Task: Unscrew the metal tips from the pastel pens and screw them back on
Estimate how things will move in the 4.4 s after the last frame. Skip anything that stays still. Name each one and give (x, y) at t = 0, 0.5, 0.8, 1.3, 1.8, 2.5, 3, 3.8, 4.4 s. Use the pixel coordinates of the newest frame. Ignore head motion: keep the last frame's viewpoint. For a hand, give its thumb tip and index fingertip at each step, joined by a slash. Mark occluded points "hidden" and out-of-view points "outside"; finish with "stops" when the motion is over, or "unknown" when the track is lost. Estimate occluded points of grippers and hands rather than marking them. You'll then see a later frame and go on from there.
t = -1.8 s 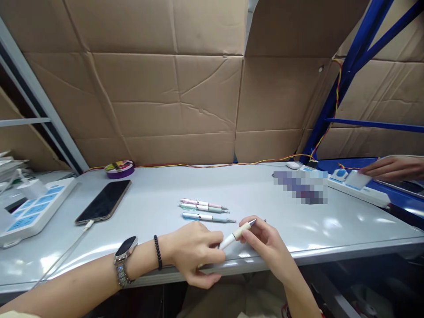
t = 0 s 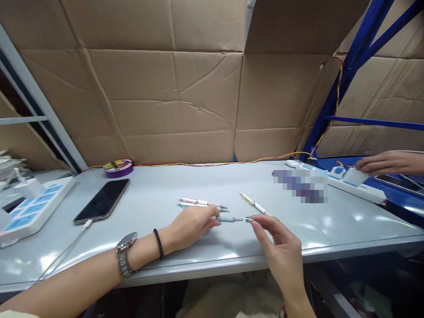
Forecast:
pastel blue and white pen: (215, 218) (215, 221) (214, 223) (214, 230) (216, 230) (227, 250) (227, 255) (225, 252) (225, 249)
metal pen tip: (248, 220) (238, 224) (238, 226) (236, 234) (239, 234) (251, 221) (249, 220) (248, 223) (251, 221)
left hand: (218, 218)/(214, 222) (219, 220)/(215, 223) (218, 223)/(215, 227) (222, 236)/(222, 233) (224, 231)/(224, 232) outside/(235, 272) outside/(220, 269) outside/(210, 267) (215, 301)/(212, 265)
right hand: (254, 224)/(251, 222) (238, 226)/(235, 226) (239, 229)/(235, 228) (236, 228)/(241, 249) (237, 234)/(233, 235) (243, 227)/(238, 231) (241, 226)/(237, 230) (238, 231)/(236, 235) (240, 228)/(239, 234)

